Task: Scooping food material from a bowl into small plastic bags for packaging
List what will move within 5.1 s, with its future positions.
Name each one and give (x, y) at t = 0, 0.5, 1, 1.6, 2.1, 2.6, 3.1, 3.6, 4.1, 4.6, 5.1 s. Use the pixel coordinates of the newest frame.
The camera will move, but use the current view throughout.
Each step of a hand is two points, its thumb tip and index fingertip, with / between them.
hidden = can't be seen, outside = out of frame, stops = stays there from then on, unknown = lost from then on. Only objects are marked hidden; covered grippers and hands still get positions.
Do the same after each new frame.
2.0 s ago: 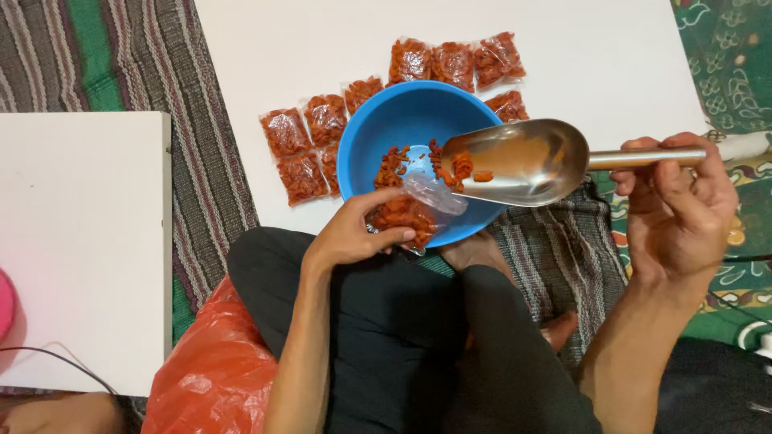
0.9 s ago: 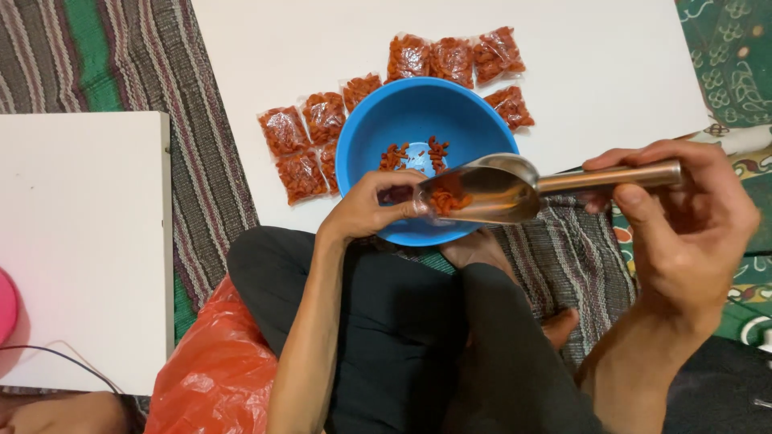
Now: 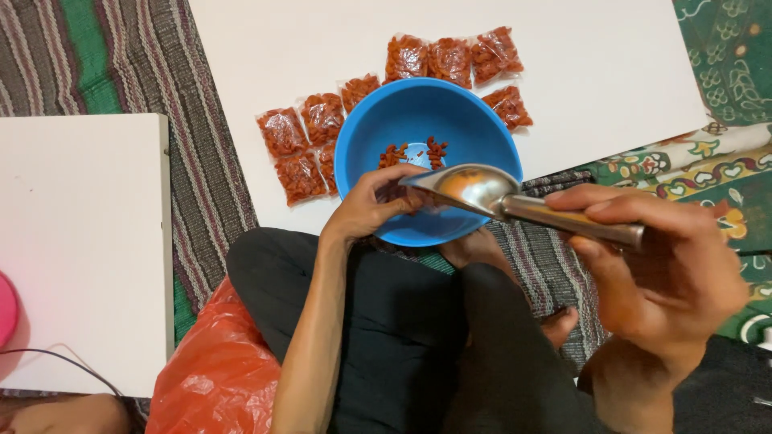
metal scoop: (485, 193) (448, 170) (428, 168) (428, 168) (428, 168) (428, 168) (428, 168) (428, 168) (428, 173) (418, 178) (416, 182)
small open clear bag of orange snacks: (410, 197) (380, 175) (407, 187) (412, 194) (414, 197) (411, 203) (419, 218) (414, 215) (348, 201) (336, 205) (328, 208)
left hand: (414, 209)/(428, 176) (384, 170)/(378, 150) (400, 181)/(397, 161) (428, 207)/(427, 206) (444, 231)/(432, 210) (417, 220)/(415, 211) (426, 229)/(430, 207) (416, 227)/(425, 201) (371, 212)/(352, 187) (364, 213)/(336, 191) (351, 214)/(328, 190)
right hand: (575, 241)/(614, 211) (481, 181)/(492, 168) (424, 230)/(439, 155) (431, 219)/(438, 191) (435, 212)/(440, 195) (463, 194)/(469, 164) (433, 229)/(441, 197) (441, 213)/(428, 212) (447, 193)/(456, 163) (449, 189)/(443, 165) (430, 200)/(439, 167)

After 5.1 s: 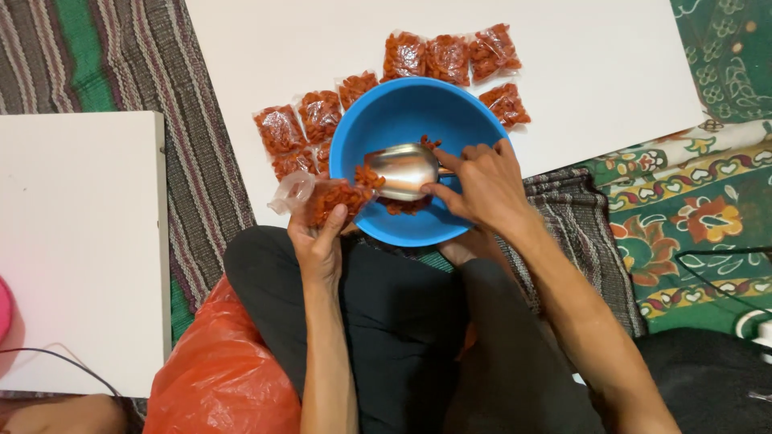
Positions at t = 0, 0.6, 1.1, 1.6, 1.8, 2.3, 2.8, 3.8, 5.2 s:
metal scoop: (413, 171) (436, 154) (499, 141) (521, 153) (517, 159) (517, 156) (522, 154) (444, 149) (440, 159)
small open clear bag of orange snacks: (323, 199) (327, 200) (368, 198) (405, 210) (410, 212) (421, 206) (421, 204) (351, 190) (402, 201)
left hand: (347, 205)/(323, 180) (354, 211)/(334, 184) (385, 216)/(372, 180) (416, 220)/(415, 190) (421, 212)/(419, 198) (427, 215)/(425, 176) (426, 216)/(432, 181) (360, 187)/(355, 184) (391, 197)/(403, 178)
right hand: (427, 190)/(436, 156) (461, 169)/(466, 137) (524, 150)/(534, 127) (567, 143)/(562, 119) (555, 148)/(560, 122) (568, 135)/(563, 109) (578, 129)/(566, 110) (467, 145)/(460, 126) (406, 212)/(414, 189)

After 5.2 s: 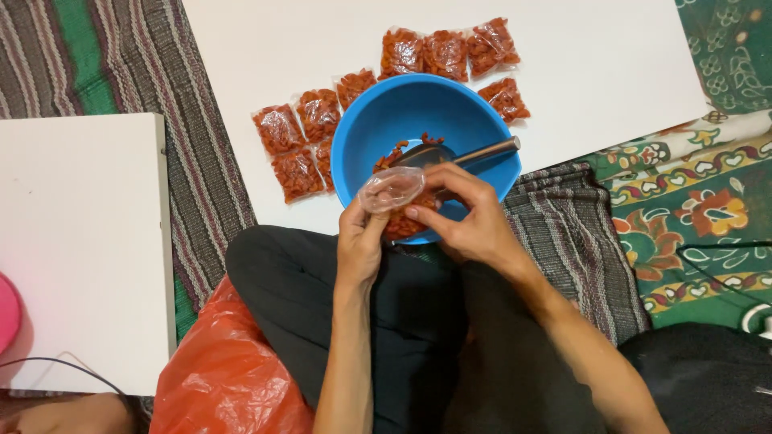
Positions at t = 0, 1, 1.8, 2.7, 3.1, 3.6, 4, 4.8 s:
small open clear bag of orange snacks: (399, 203) (402, 210) (419, 224) (422, 221) (426, 216) (425, 226) (416, 235) (412, 229)
left hand: (388, 199)/(400, 180) (420, 227)/(411, 192) (426, 228)/(424, 211) (442, 254)/(426, 200) (434, 240)/(423, 205) (438, 250)/(428, 215) (422, 250)/(419, 216) (421, 257)/(414, 224)
right hand: (403, 213)/(411, 191) (419, 203)/(424, 199) (418, 215)/(420, 212) (423, 212)/(425, 207) (408, 230)/(413, 199) (407, 228)/(416, 221) (416, 227)/(411, 184) (424, 231)/(417, 227)

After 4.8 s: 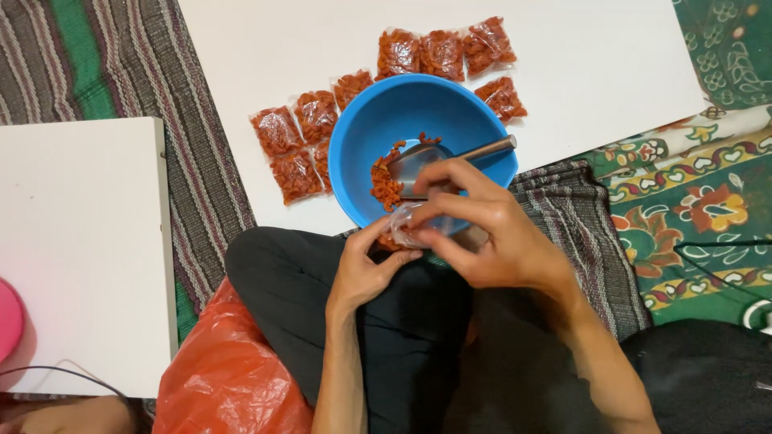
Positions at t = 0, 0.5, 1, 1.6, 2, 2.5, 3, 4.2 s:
metal scoop: (428, 163) (428, 163) (429, 172) (422, 181) (426, 165) (497, 131) (496, 146) (440, 145)
small open clear bag of orange snacks: (408, 229) (401, 228) (350, 208) (347, 209) (342, 212) (389, 205) (409, 208) (389, 199)
left hand: (419, 257)/(411, 224) (402, 249)/(401, 213) (381, 226)/(358, 205) (381, 227)/(355, 204) (379, 227)/(351, 204) (394, 236)/(386, 188) (409, 218)/(404, 187) (376, 208)/(382, 199)
right hand: (419, 230)/(412, 227) (423, 244)/(430, 236) (448, 172)/(454, 154) (439, 168)/(449, 163) (447, 151)/(461, 152) (546, 118)/(554, 108) (556, 113)/(557, 111) (456, 133)/(468, 130)

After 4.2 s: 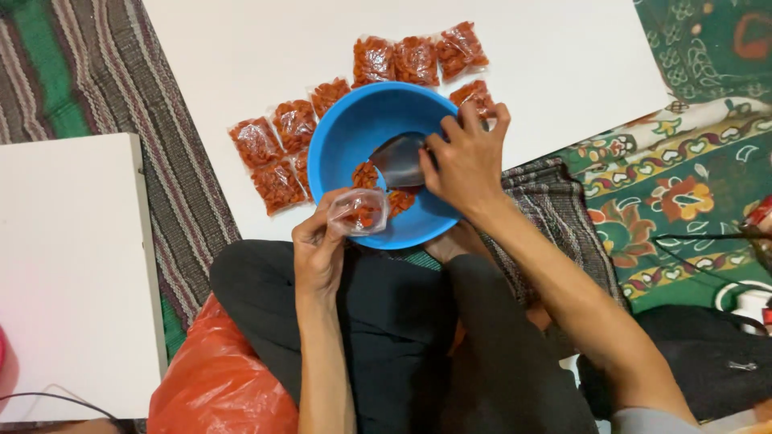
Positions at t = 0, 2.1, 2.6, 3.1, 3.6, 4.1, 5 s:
metal scoop: (405, 158) (318, 233) (318, 233) (318, 233) (318, 233) (318, 233) hidden
small open clear bag of orange snacks: (358, 212) (402, 191) (439, 166) (380, 203) (376, 197) (370, 183) (338, 232)
right hand: (423, 146)/(433, 143) (405, 199)/(396, 180) (454, 172)/(441, 161) (382, 211)/(377, 199) (378, 198)/(373, 186) (373, 187)/(376, 182) (339, 238)/(342, 236)

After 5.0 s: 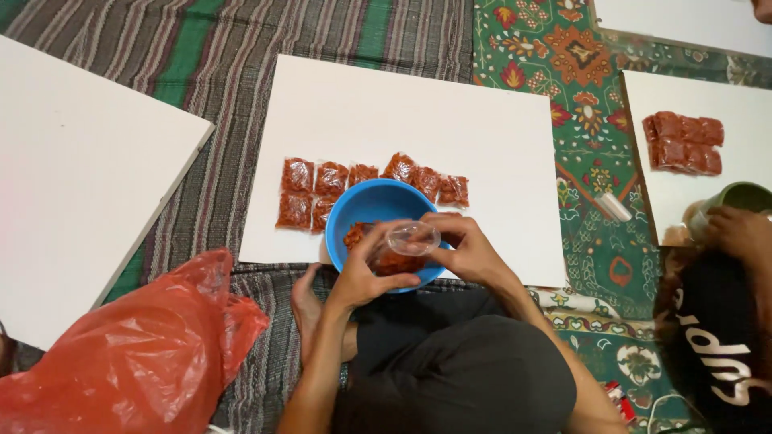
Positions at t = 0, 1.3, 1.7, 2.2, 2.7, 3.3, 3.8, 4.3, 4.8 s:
metal scoop: hidden (379, 242) (389, 245) (466, 177) (470, 163) (406, 234) (393, 246) (399, 243) (423, 218)
small open clear bag of orange snacks: (402, 248) (335, 241) (336, 242) (338, 202) (369, 225) (325, 242) (339, 243) (332, 242) (341, 237)
left hand: (420, 283)/(401, 221) (340, 249)/(333, 244) (344, 240)/(339, 240) (354, 208)/(346, 204) (377, 234)/(373, 227) (340, 239)/(334, 236) (353, 241)/(347, 240) (348, 241)/(342, 240) (354, 242)/(348, 231)
right hand: (409, 250)/(411, 249) (395, 241)/(398, 227) (410, 239)/(405, 225) (491, 159)/(483, 146) (496, 156)/(489, 135) (421, 226)/(420, 218) (397, 238)/(402, 226) (400, 231)/(410, 222) (445, 201)/(423, 196)

